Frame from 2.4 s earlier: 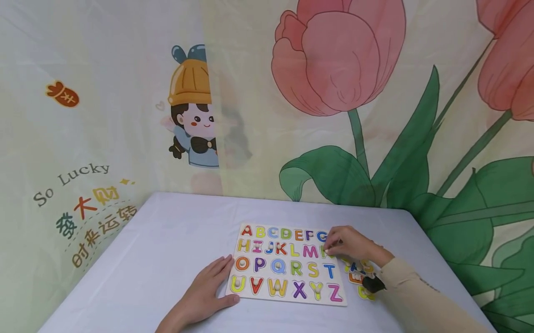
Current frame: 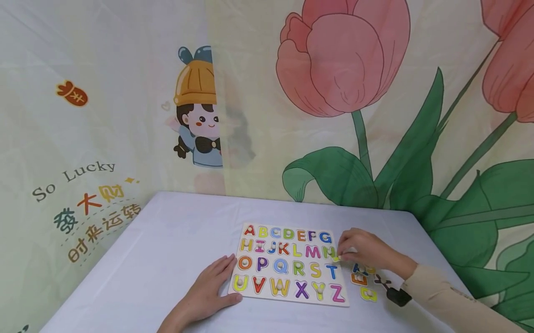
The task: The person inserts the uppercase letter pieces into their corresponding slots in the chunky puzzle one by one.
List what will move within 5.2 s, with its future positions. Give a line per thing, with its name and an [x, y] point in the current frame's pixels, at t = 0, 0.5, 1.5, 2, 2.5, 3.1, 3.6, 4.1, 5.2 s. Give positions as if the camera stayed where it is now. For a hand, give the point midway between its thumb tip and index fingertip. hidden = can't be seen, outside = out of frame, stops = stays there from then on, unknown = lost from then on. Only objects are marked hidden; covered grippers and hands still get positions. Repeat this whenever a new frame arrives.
yellow-green letter L piece: [336, 258] [304, 252] [297, 249] stops
right hand: [338, 260] [302, 254] [292, 251] [290, 252] [290, 251] [290, 251] [290, 251] [302, 245] [370, 256]

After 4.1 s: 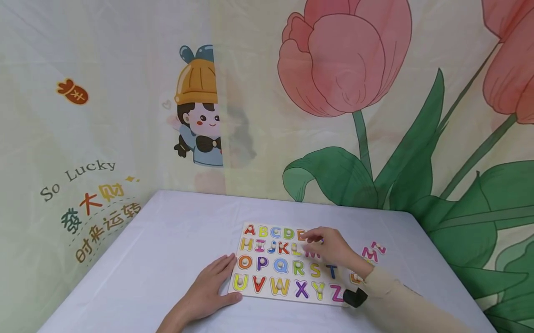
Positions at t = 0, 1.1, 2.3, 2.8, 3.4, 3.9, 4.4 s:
pink letter M piece: [370, 253] [369, 253] [336, 246] [315, 248] [312, 251] stops
right hand: [302, 244] [370, 255] [333, 247] [315, 248] [310, 250] stops

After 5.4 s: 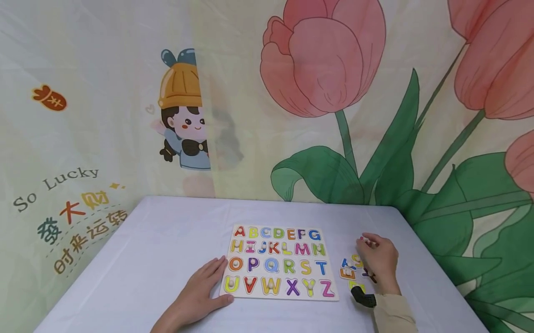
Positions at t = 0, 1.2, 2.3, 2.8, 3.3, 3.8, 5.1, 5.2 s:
pink letter Z piece: [366, 240] [361, 241] [332, 266] [327, 287] stops
right hand: [361, 239] [363, 243] [330, 265] [323, 283] [321, 289] [322, 290] [347, 269] [347, 270]

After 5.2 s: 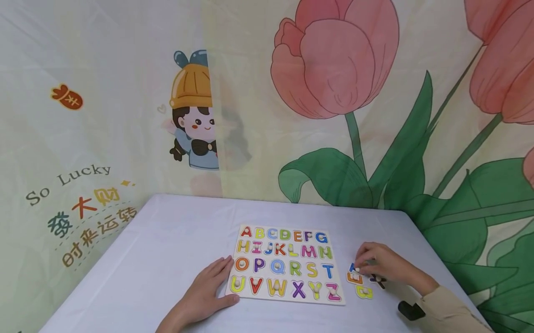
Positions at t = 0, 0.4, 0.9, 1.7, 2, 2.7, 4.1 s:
blue letter T piece: [354, 268] [350, 262] [335, 265] [328, 270] stops
yellow letter S piece: [365, 264] [365, 264] [365, 264] [365, 264] [365, 264] [365, 264] [354, 263]
right hand: [354, 274] [350, 267] [335, 269] [325, 272] [325, 273] [362, 260] [354, 266]

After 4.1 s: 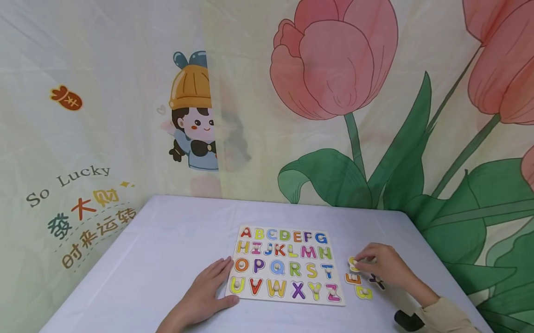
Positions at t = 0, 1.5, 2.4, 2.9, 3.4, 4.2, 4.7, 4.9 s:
yellow letter S piece: [354, 264] [312, 269] stops
orange letter E piece: [353, 278] [353, 278] [353, 278] [353, 278] [353, 277] [348, 271] [326, 252] [318, 246]
right hand: [353, 266] [310, 272] [310, 271] [345, 264] [351, 283] [347, 273] [325, 252] [315, 247]

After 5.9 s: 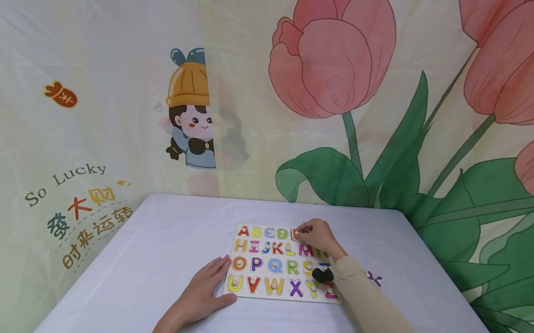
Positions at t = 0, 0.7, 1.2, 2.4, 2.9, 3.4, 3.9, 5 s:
purple letter X piece: [374, 278] [374, 278] [374, 278] [374, 278] [374, 277] [374, 276] [372, 277] [305, 281]
right hand: [294, 235] [291, 235] [291, 235] [363, 271] [371, 278] [370, 278] [370, 277] [305, 283]

